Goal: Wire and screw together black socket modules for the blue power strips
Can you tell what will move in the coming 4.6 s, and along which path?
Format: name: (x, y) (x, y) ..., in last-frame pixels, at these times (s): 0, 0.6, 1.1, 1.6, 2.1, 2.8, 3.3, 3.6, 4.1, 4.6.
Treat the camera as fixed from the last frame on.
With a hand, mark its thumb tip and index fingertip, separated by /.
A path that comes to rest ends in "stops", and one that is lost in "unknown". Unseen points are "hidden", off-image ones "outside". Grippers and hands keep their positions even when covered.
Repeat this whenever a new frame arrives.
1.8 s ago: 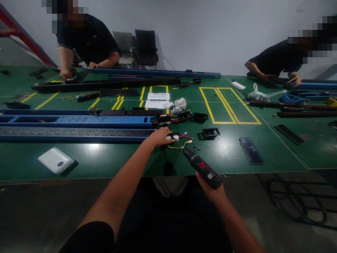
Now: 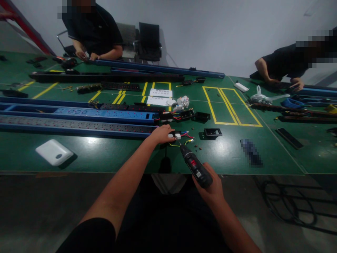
black cordless drill: (197, 168) (192, 167) (193, 166) (193, 167) (194, 167) (194, 166) (202, 175) (231, 189) (240, 187) (229, 181)
left hand: (176, 139)/(175, 133) (176, 139)/(175, 132) (176, 139)/(176, 132) (175, 139)/(175, 133) (176, 139)/(175, 133) (176, 139)/(176, 133) (176, 140)/(175, 131) (181, 140)/(181, 129) (198, 152)/(199, 156) (196, 140)/(194, 142)
right hand: (195, 174)/(195, 169) (198, 175)/(194, 167) (202, 171)/(198, 165) (204, 170)/(199, 165) (205, 170)/(200, 164) (204, 169)/(199, 163) (208, 182)/(201, 171) (218, 190)/(220, 186) (230, 190)/(226, 186) (221, 187)/(216, 181)

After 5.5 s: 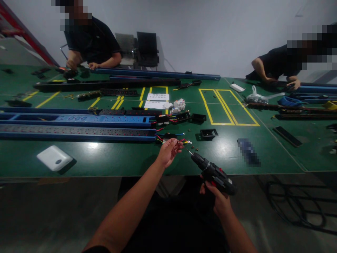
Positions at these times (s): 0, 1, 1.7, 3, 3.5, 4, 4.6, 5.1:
black cordless drill: (214, 175) (215, 174) (209, 171) (192, 172) (185, 173) (181, 171) stops
left hand: (177, 139)/(178, 142) (171, 138)/(172, 139) (170, 141)/(173, 136) (168, 140)/(168, 139) (168, 140)/(168, 140) (168, 140)/(167, 140) (168, 140)/(169, 139) (169, 140)/(170, 138)
right hand: (206, 182)/(202, 176) (207, 181)/(202, 175) (202, 177)/(203, 183) (187, 178)/(191, 176) (192, 185)/(186, 168) (196, 178)/(185, 164) (197, 173)/(188, 169) (199, 173)/(189, 168)

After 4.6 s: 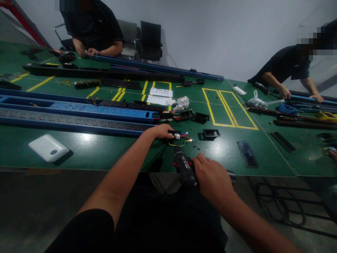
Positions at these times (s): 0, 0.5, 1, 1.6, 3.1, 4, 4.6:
black cordless drill: (186, 169) (188, 169) (187, 167) (204, 176) hidden (213, 158) (213, 158)
black plastic end housing: (211, 134) (211, 134) (211, 134) (211, 134) (211, 134) (205, 123) (194, 127)
left hand: (173, 137)/(173, 136) (173, 137)/(174, 135) (173, 137)/(174, 134) (172, 138)/(176, 129) (181, 129)/(177, 130) (184, 131)/(185, 131) (184, 129)/(184, 128)
right hand: (205, 173)/(195, 168) (206, 172)/(196, 167) (206, 169)/(196, 165) (210, 183)/(204, 169) unknown

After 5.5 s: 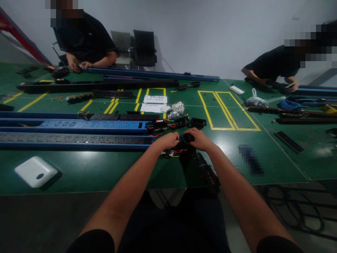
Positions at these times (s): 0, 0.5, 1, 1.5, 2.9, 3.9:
black cordless drill: (209, 174) (209, 174) (209, 174) (209, 174) (209, 174) (212, 181)
left hand: (178, 141)/(178, 140) (178, 142)/(178, 140) (179, 142)/(179, 141) (179, 141)/(179, 141) (194, 153)/(192, 152) (213, 182)/(204, 171)
right hand: (192, 142)/(184, 134) (194, 144)/(185, 133) (197, 146)/(188, 134) (196, 145)/(189, 133) (196, 145)/(190, 132) (219, 198)/(216, 175)

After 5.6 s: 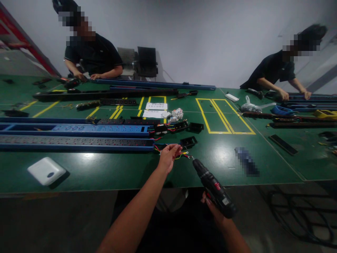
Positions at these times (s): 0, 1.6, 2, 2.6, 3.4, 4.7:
black cordless drill: (213, 188) hidden (209, 188) (211, 189) (227, 149) (197, 128)
black socket module with colored wires: (162, 148) (162, 148) (162, 148) (162, 148) (173, 153) (173, 154)
left hand: (179, 145)/(177, 145) (175, 146)/(174, 144) (175, 147)/(175, 144) (175, 146)/(176, 143) (187, 148)/(184, 138) (185, 145)/(183, 139)

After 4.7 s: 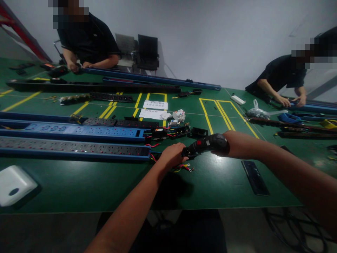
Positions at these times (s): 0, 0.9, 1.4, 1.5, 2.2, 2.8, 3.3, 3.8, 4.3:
black cordless drill: (207, 145) (204, 142) (201, 137) (200, 136) (198, 137) (198, 137) (200, 136) (200, 140) hidden
right hand: (214, 153)/(218, 152) (212, 151)/(214, 149) (211, 146)/(207, 144) (211, 145)/(207, 143) (211, 143)/(206, 142) (211, 143)/(205, 142) (212, 144)/(206, 142) (212, 147)/(210, 145) unknown

